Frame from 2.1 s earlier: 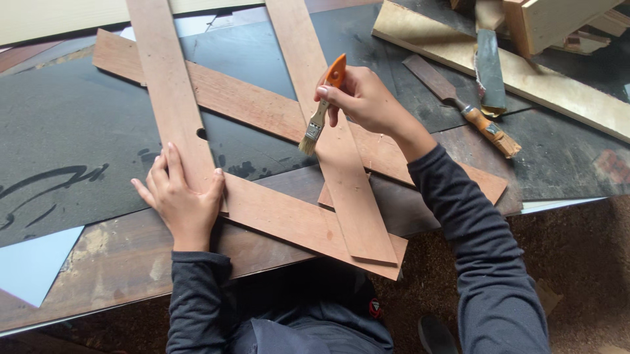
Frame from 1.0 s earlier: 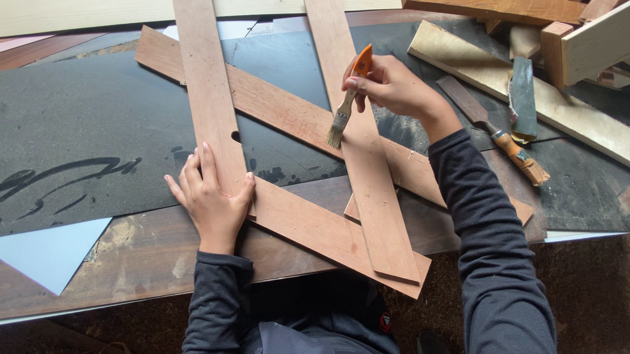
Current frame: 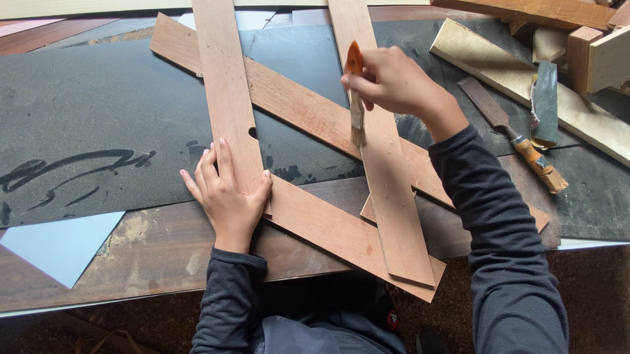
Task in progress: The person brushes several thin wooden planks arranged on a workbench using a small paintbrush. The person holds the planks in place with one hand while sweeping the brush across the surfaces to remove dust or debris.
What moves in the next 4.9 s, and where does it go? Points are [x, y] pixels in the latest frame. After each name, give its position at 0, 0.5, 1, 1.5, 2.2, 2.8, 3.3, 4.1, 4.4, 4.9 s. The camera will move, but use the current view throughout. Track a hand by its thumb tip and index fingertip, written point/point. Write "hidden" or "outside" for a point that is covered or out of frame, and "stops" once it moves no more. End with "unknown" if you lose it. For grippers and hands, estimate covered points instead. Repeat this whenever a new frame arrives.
small paintbrush with orange-tipped handle: [355, 94] [354, 101] [356, 51] [346, 83] [339, 84] [338, 85] [339, 44] [319, 62] [321, 42] [306, 61]
right hand: [343, 79]/[353, 83] [342, 90]/[346, 95] [352, 43]/[349, 44] [340, 64]/[341, 73] [333, 64]/[334, 75] [328, 67]/[333, 82] [339, 29]/[335, 36] [313, 42]/[313, 52] [325, 21]/[321, 35] [300, 36]/[303, 50]

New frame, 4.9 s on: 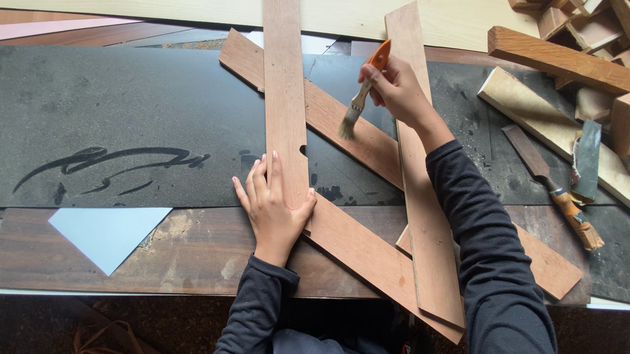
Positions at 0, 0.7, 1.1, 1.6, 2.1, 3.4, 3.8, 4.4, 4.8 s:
small paintbrush with orange-tipped handle: [365, 89] [350, 94] [363, 60] [345, 59] [345, 63] [359, 44] [350, 64] [410, 126] [426, 101]
right hand: [365, 67]/[363, 79] [346, 70]/[348, 82] [371, 40]/[363, 53] [351, 36]/[346, 48] [350, 41]/[347, 55] [371, 34]/[359, 39] [357, 48]/[353, 53] [413, 101]/[410, 114] [425, 94]/[423, 96]

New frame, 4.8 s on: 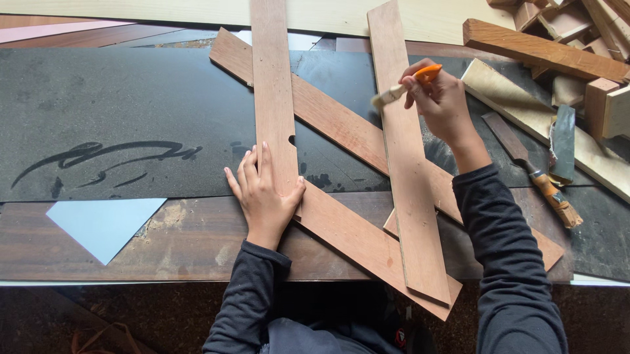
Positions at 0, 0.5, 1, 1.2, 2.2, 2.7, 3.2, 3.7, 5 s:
small paintbrush with orange-tipped handle: [406, 87] [411, 109] [384, 154] [356, 193] [341, 182] [351, 135] [340, 193] [359, 158] [354, 168]
left hand: [302, 181]/[265, 146] [302, 183]/[264, 148] [290, 175]/[263, 147] [286, 171]/[258, 144] [275, 195]/[270, 175] [283, 230]/[282, 203] [286, 233]/[283, 202] [289, 237]/[282, 201] [289, 238]/[281, 204]
right hand: [404, 80]/[403, 82] [416, 92]/[410, 97] [397, 140]/[384, 148] [360, 173]/[355, 185] [340, 159]/[339, 173] [359, 127]/[348, 131] [339, 171]/[340, 186] [371, 137]/[361, 150] [362, 150]/[354, 160]

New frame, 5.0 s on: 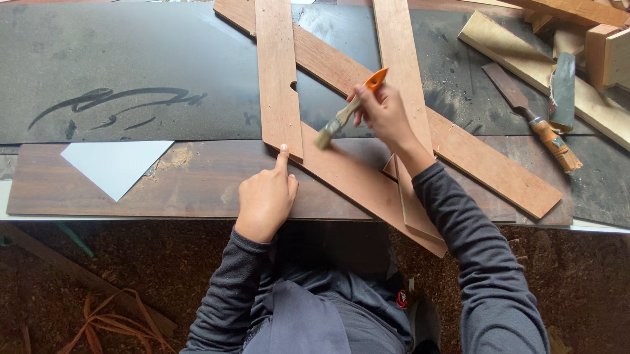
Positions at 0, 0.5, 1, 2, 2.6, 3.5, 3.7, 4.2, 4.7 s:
small paintbrush with orange-tipped handle: [351, 107] [354, 149] [384, 109] [371, 148] [395, 125] [392, 157] [393, 138] [412, 150] [403, 160]
right hand: [359, 87]/[352, 100] [358, 126]/[355, 140] [401, 85]/[386, 101] [375, 124]/[372, 140] [408, 102]/[398, 117] [394, 136]/[391, 150] [399, 116]/[393, 129] [421, 130]/[413, 143] [409, 138]/[401, 151]

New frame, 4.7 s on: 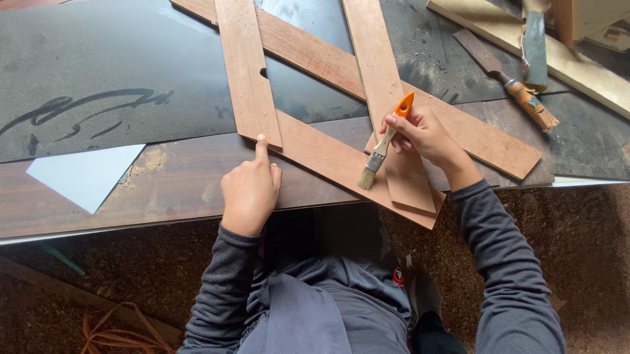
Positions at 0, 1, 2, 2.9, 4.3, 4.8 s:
small paintbrush with orange-tipped handle: [386, 141] [403, 102] [400, 101] [399, 103] [382, 100] [334, 67]
left hand: [272, 166]/[258, 136] [271, 163]/[256, 137] [271, 163]/[256, 137] [272, 164]/[256, 137] [285, 166]/[255, 134] [292, 168]/[274, 134]
right hand: [389, 117]/[383, 132] [410, 88]/[401, 95] [411, 84]/[400, 94] [410, 86]/[398, 96] [392, 80]/[385, 94] [343, 48]/[333, 60]

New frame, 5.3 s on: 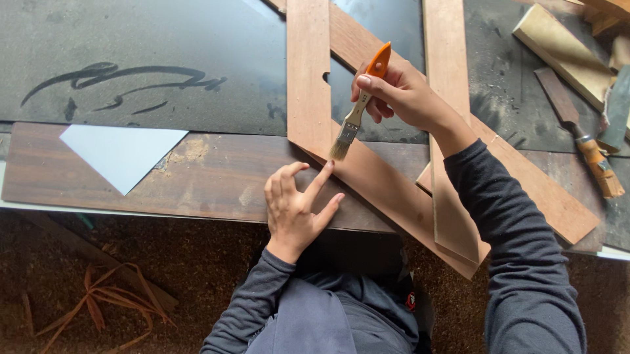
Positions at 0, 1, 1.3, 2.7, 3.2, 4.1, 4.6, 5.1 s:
small paintbrush with orange-tipped handle: [361, 101] [321, 85] [314, 82] [328, 73] [313, 19] [325, 35] [339, 47] [341, 55]
right hand: [364, 78]/[360, 93] [315, 59]/[316, 79] [310, 58]/[309, 76] [322, 48]/[325, 66] outside/[316, 13] outside/[327, 19] [337, 14]/[337, 41] [336, 23]/[338, 48]

